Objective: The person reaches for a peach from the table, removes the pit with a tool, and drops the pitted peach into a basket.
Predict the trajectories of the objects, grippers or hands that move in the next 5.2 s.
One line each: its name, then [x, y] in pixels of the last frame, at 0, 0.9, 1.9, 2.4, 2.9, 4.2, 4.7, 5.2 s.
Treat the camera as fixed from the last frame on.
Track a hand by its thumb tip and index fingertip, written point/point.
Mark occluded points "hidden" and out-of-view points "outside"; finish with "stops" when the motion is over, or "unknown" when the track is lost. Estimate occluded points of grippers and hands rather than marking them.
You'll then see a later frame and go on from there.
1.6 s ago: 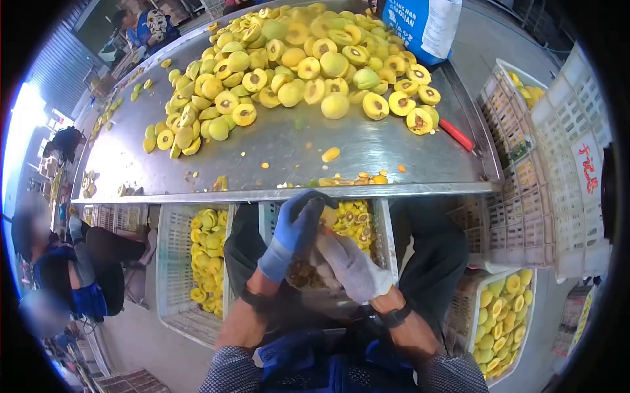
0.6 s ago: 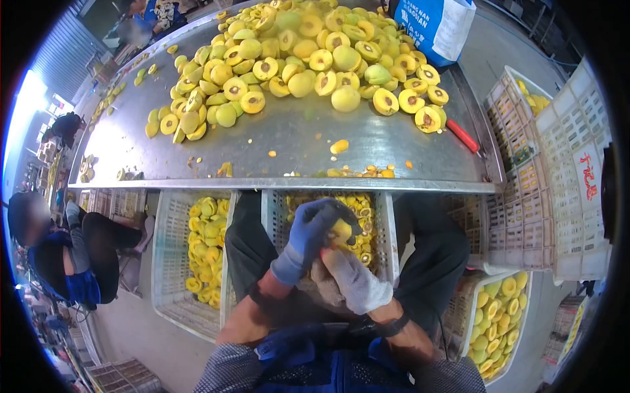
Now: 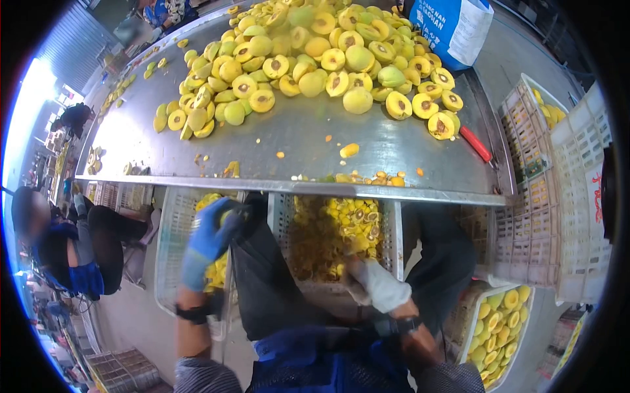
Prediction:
red-handled pitting tool: [346, 260] [368, 231] [345, 234] [344, 237] [342, 238] [331, 246] [338, 256] [333, 259]
yellow peach half: [357, 100] [318, 164] [324, 203] [333, 215] [333, 216] [333, 223] [335, 231] [350, 239]
left hand: [237, 212]/[240, 207] [306, 146]/[323, 136] [310, 196]/[324, 181] [326, 205]/[335, 195] [324, 202]/[334, 197] [336, 216]/[345, 211] [341, 222]/[348, 216] [344, 225]/[360, 227]
right hand: [345, 281]/[347, 279] [364, 241]/[360, 235] [337, 243]/[334, 234] [335, 244]/[330, 249] [331, 243]/[330, 242] [346, 243]/[326, 262] [351, 255]/[329, 276] [347, 262]/[325, 280]

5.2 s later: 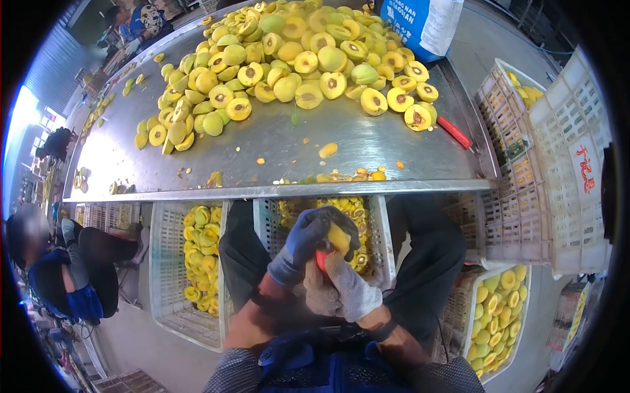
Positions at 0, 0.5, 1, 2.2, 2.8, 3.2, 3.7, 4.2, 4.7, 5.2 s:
red-handled pitting tool: [321, 258] [330, 282] [342, 237] [367, 210] [354, 236] [355, 254] [353, 239] [346, 249] [352, 241] [344, 244]
yellow peach half: [336, 237] [288, 231] hidden hidden hidden hidden hidden hidden hidden hidden
yellow peach half: [373, 101] [373, 101] [373, 101] [340, 202] [340, 217] [332, 222] [339, 219] [346, 224] [338, 218] [344, 223]
left hand: [328, 223]/[345, 224] [254, 210]/[283, 213] [317, 136]/[307, 114] [330, 191]/[337, 179] [327, 204]/[336, 201] [312, 204]/[330, 199] [332, 205]/[338, 199] [356, 223]/[359, 218] [361, 219]/[358, 206] [354, 215]/[357, 211]
right hand: [335, 260]/[315, 280] [329, 283]/[325, 283] [345, 240]/[344, 262] [352, 217]/[357, 213] [345, 238]/[354, 231] [349, 269]/[346, 254] [347, 260]/[345, 243] [344, 257]/[340, 264] [340, 256]/[336, 267] [334, 258]/[332, 265]

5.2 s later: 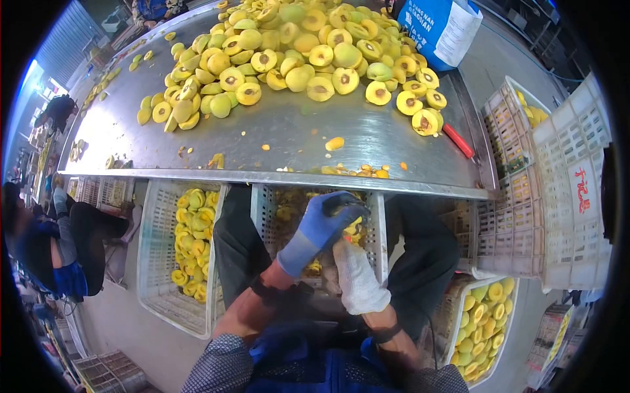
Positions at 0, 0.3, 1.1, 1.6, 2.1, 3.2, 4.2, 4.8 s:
red-handled pitting tool: [345, 237] [348, 237] [334, 254] [336, 252] [383, 230] [369, 223] [352, 250] [381, 225]
yellow peach half: [346, 216] [348, 217] [352, 235] [193, 206] hidden hidden hidden hidden
yellow peach half: [424, 122] [424, 122] [424, 122] [424, 122] [432, 125] [369, 200] [223, 196] hidden
left hand: [358, 209]/[360, 206] [353, 205]/[357, 205] [349, 219]/[361, 221] [208, 202]/[206, 199] [429, 128]/[431, 105] [364, 183]/[369, 184] [248, 199]/[238, 183] [385, 104]/[376, 84]
right hand: [334, 250]/[331, 257] [334, 257]/[334, 259] [341, 253]/[329, 257] [334, 259]/[334, 270] [377, 234]/[371, 245] [357, 244]/[357, 228] [350, 255]/[351, 275] [375, 235]/[371, 240]

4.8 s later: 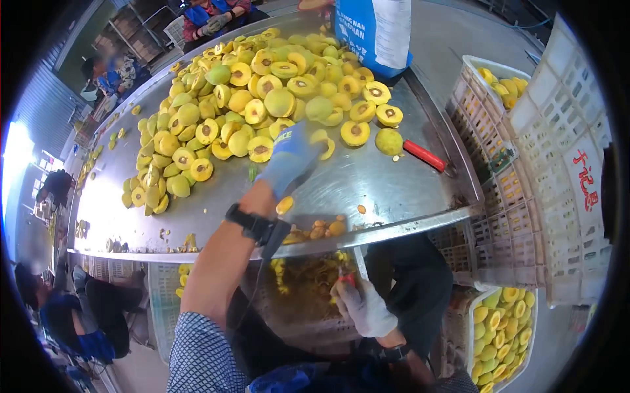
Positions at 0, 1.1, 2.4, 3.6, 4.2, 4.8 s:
red-handled pitting tool: [345, 278] [309, 280] [343, 284] [317, 288] [310, 306] [317, 316]
yellow peach half: [321, 144] [301, 258] hidden hidden hidden hidden
yellow peach half: [355, 133] [355, 133] [359, 133] [313, 266] [322, 281] [215, 290]
left hand: [324, 147]/[311, 128] [277, 250]/[294, 244] [363, 134]/[351, 117] [292, 260]/[307, 255] [316, 270]/[326, 268] [225, 294]/[225, 283]
right hand: [339, 291]/[338, 294] [308, 299]/[299, 286] [340, 294]/[340, 301] [313, 308]/[316, 292] [313, 310]/[309, 323] [320, 333]/[323, 334]

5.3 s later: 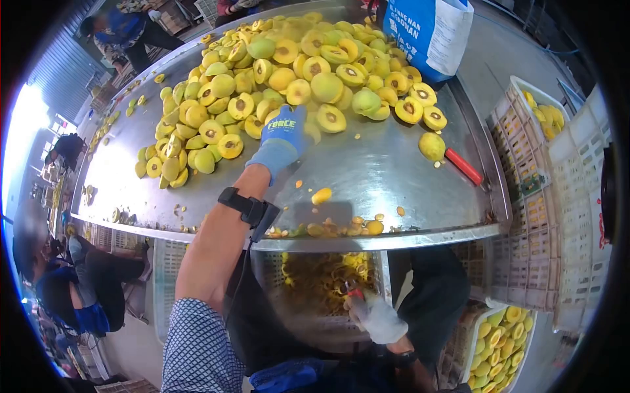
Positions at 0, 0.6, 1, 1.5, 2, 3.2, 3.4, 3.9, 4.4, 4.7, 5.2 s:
red-handled pitting tool: [354, 293] [321, 286] [332, 276] [329, 288] [325, 292] [316, 329] [334, 304] [344, 287] [304, 304] [280, 318] [286, 307]
yellow peach half: [307, 130] [302, 259] [318, 260] [323, 266] [316, 267] [264, 280] [179, 262] hidden hidden hidden hidden
yellow peach half: [278, 123] [278, 123] [278, 123] [278, 123] [278, 123] [278, 123] [278, 123] [279, 122] [254, 263] [253, 295] [261, 285]
left hand: [309, 139]/[299, 115] [281, 246]/[295, 239] [299, 250]/[314, 241] [314, 253]/[323, 251] [321, 258]/[329, 252] [236, 265]/[249, 256] [194, 258]/[185, 247] [284, 140]/[275, 117] [238, 259]/[235, 242] [229, 293]/[246, 271] [256, 276]/[260, 264]
right hand: [349, 305]/[353, 303] [324, 308]/[312, 293] [338, 302]/[326, 286] [317, 309]/[319, 293] [318, 301]/[312, 308] [314, 337]/[319, 334] [328, 314]/[335, 310] [340, 291]/[343, 296] [306, 323]/[297, 312] [282, 336]/[273, 323] [295, 325]/[277, 311]

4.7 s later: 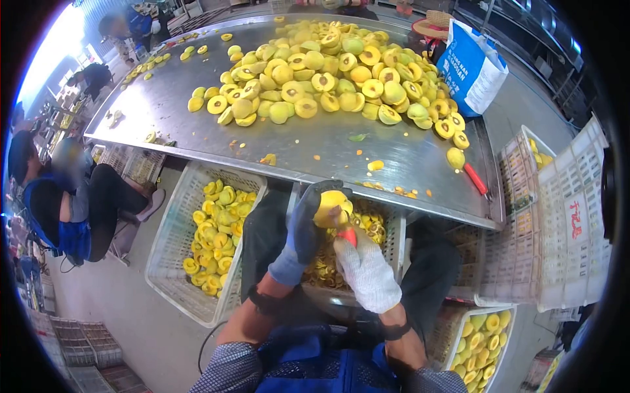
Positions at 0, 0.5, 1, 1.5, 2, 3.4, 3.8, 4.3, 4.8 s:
red-handled pitting tool: [348, 236] [346, 235] [352, 230] [347, 237] [354, 235] hidden hidden hidden [338, 254]
yellow peach half: [333, 209] [330, 210] [336, 210] [341, 210] [345, 206] [284, 222] [316, 215] [344, 216] [339, 224]
left hand: [321, 198]/[334, 188] [336, 197]/[336, 191] [341, 201]/[342, 194] [343, 202]/[342, 190] [358, 203]/[356, 198] [298, 218]/[295, 208] [333, 211]/[331, 204] [361, 216]/[360, 209] [354, 223]/[360, 219]
right hand: [342, 256]/[341, 240] [346, 255]/[338, 236] [338, 251]/[342, 233] [334, 253]/[340, 238] [340, 246]/[338, 243] [307, 246]/[295, 262] [325, 240]/[309, 254] [341, 245]/[325, 257] [337, 245]/[321, 255]

